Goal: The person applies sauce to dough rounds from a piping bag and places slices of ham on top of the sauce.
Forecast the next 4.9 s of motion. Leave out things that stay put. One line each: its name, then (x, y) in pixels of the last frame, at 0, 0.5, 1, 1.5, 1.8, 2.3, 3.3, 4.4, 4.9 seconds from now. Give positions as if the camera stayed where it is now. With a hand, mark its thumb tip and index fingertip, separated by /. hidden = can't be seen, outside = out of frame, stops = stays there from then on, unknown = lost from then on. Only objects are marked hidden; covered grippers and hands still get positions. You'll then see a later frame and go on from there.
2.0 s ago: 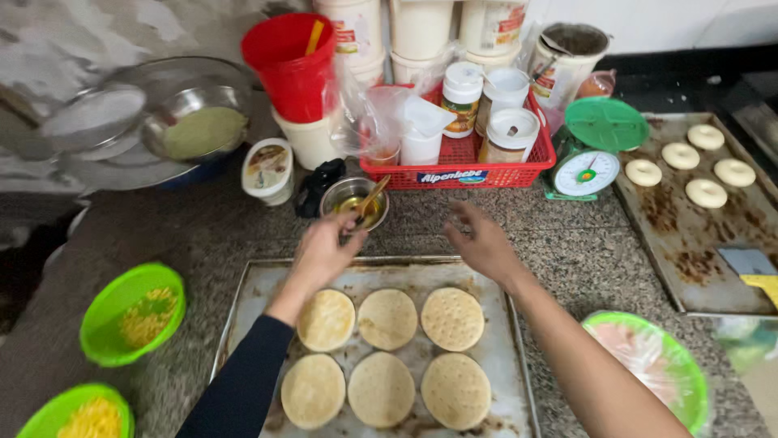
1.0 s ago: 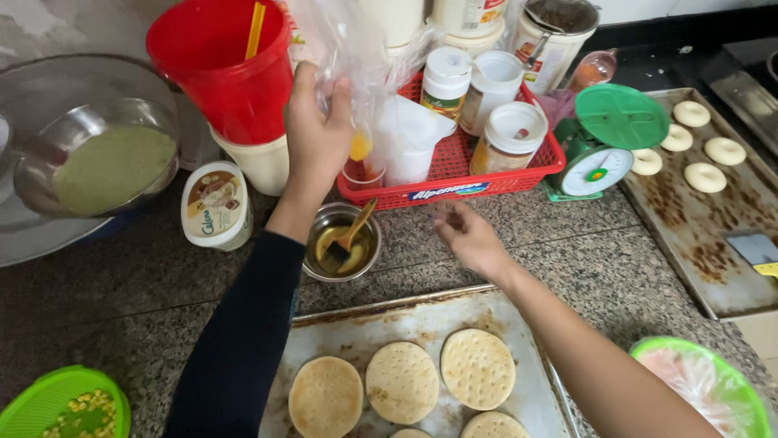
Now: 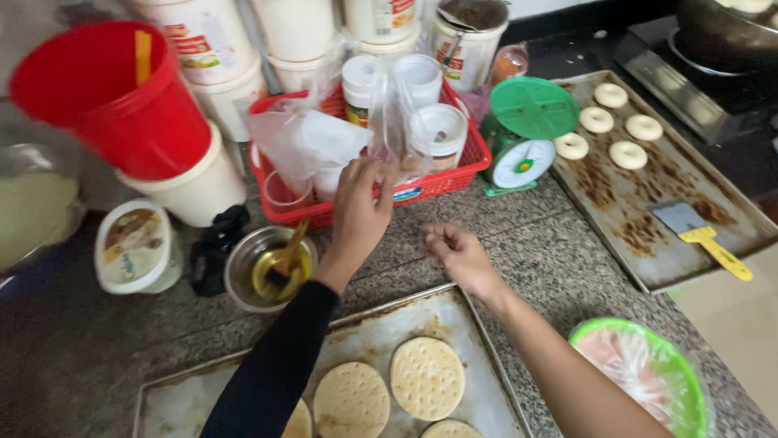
piping bag of red sauce: (289, 152) (281, 157) (262, 144) (371, 259) (440, 329) (493, 427) outside outside outside
piping bag of yellow sauce: (399, 131) (394, 149) stops
left hand: (390, 179)/(382, 171) (303, 191)/(283, 180) (245, 156)/(243, 132) (360, 243)/(367, 225) (460, 429)/(435, 347) outside outside outside outside
right hand: (429, 237)/(422, 231) (377, 259)/(370, 252) (376, 252)/(368, 246) (350, 279)/(351, 251) (439, 334)/(416, 318) outside outside outside outside

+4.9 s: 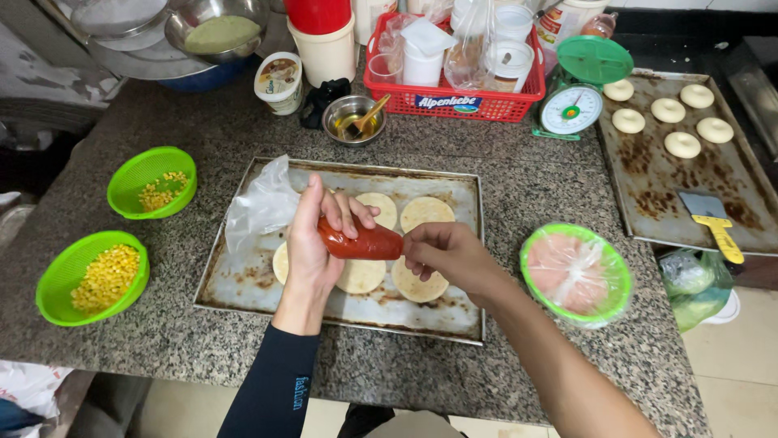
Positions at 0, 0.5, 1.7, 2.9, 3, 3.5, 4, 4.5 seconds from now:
piping bag of red sauce: (331, 234) (332, 203) (406, 206) (388, 247) (373, 224) (385, 237) (363, 229) (338, 188)
left hand: (309, 178)/(332, 224) (311, 150)/(321, 187) (442, 192)/(441, 220) (409, 220)/(416, 232) (408, 223)/(414, 236) (401, 220)/(413, 233) (397, 215)/(407, 244) (361, 170)/(364, 200)
right hand: (410, 251)/(404, 254) (414, 229)/(417, 230) (465, 243)/(470, 215) (474, 236)/(473, 218) (471, 239)/(472, 221) (471, 241)/(473, 220) (469, 245)/(472, 225) (439, 209)/(436, 206)

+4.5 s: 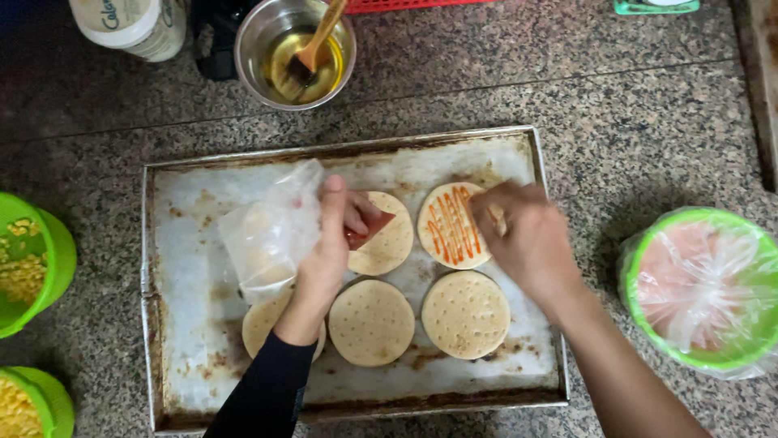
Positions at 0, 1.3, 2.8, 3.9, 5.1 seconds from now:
piping bag of red sauce: (304, 229) (327, 256) (172, 251) (170, 252) (85, 350)
left hand: (333, 183)/(354, 229) (333, 230)/(343, 244) (188, 205)/(227, 232) (206, 210)/(242, 242) (70, 303)/(130, 320)
right hand: (481, 214)/(475, 205) (412, 288)/(418, 288) (377, 227)/(370, 222) (354, 231)/(347, 227) (329, 269)/(326, 263)

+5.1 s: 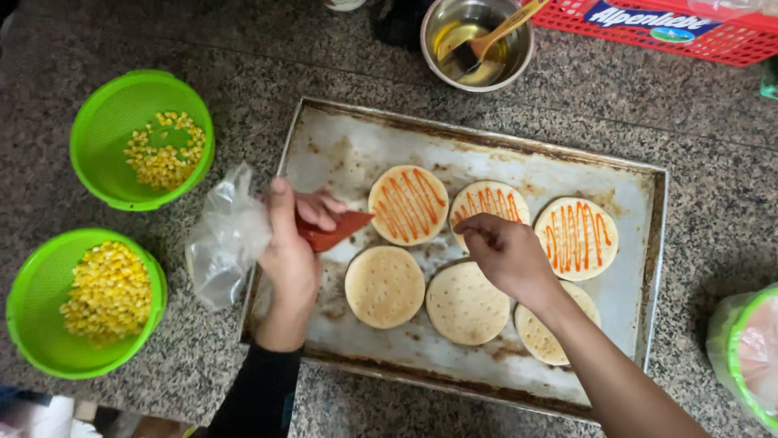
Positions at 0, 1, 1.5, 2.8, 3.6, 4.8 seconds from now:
piping bag of red sauce: (274, 231) (326, 298) (293, 290) (394, 306) (401, 285) (387, 312)
left hand: (281, 185)/(310, 219) (353, 253)/(372, 279) (340, 261)/(350, 267) (421, 268)/(442, 304) (469, 271)/(451, 271) (429, 291)/(431, 288)
right hand: (470, 236)/(461, 232) (460, 264)/(453, 260) (453, 263)/(446, 258) (522, 269)/(514, 271) (551, 278)/(540, 280) (533, 280)/(524, 281)

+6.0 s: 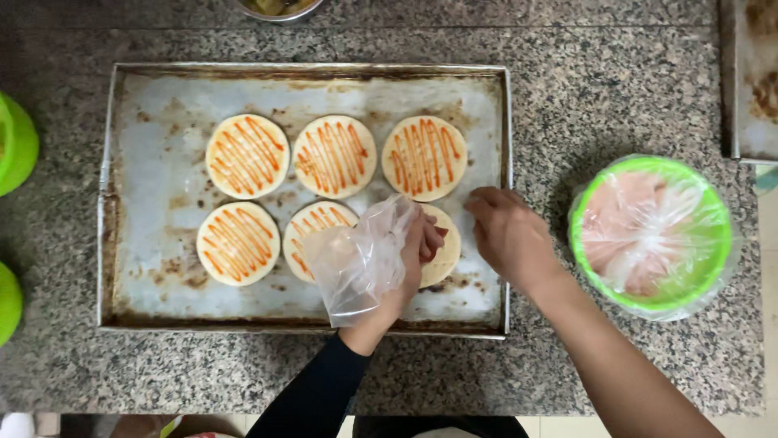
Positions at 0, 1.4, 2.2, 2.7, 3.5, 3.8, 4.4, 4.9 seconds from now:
piping bag of red sauce: (377, 253) (347, 257) (311, 255) (299, 258) (307, 253) (292, 257) (176, 216) outside
left hand: (420, 210)/(432, 234) (379, 221)/(391, 242) (358, 228)/(370, 248) (314, 214)/(339, 238) (251, 193)/(289, 233) (233, 198)/(275, 247) (137, 166)/(214, 140) outside
right hand: (479, 219)/(469, 205) (476, 220)/(469, 210) (472, 217)/(468, 210) (471, 214)/(467, 205) (446, 260)/(444, 249) (432, 249)/(433, 248) (306, 198)/(260, 230) outside/(310, 5)

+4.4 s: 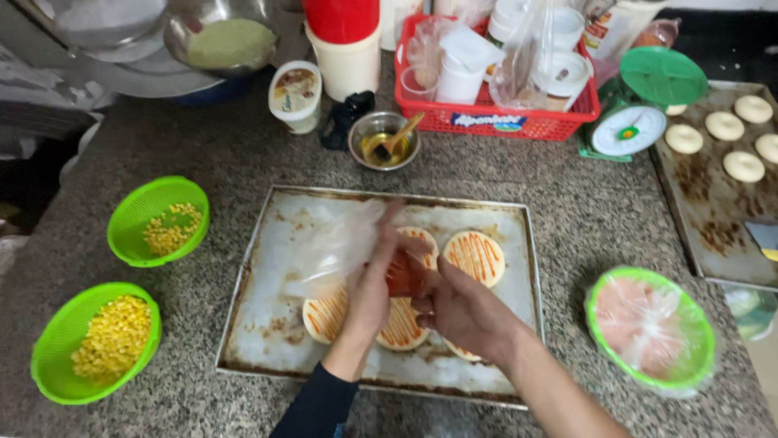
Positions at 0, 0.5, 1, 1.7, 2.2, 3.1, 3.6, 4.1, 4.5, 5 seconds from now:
piping bag of red sauce: (379, 262) (358, 113) (422, 9) (435, 50) stops
clear plastic bag with handles: (650, 328) (650, 328) (650, 328) (650, 328) (639, 310) (611, 295) (643, 299) (613, 319) (619, 301) (606, 325)
left hand: (382, 230)/(406, 225) (390, 114)/(386, 129) (436, 24)/(429, 29) (522, 132)/(520, 127) (622, 264)/(618, 248) (582, 254)/(577, 251) (664, 314)/(662, 305) (593, 334)/(593, 316) (631, 291)/(602, 284) (608, 269)/(595, 278)
right hand: (445, 262)/(410, 282) (472, 165)/(444, 171) (508, 142)/(482, 145) (503, 168)/(473, 165) (626, 273)/(614, 273) (739, 306)/(737, 301) (704, 320)/(689, 302) (726, 378)/(713, 366) (711, 307)/(750, 274) (665, 267)/(659, 271)

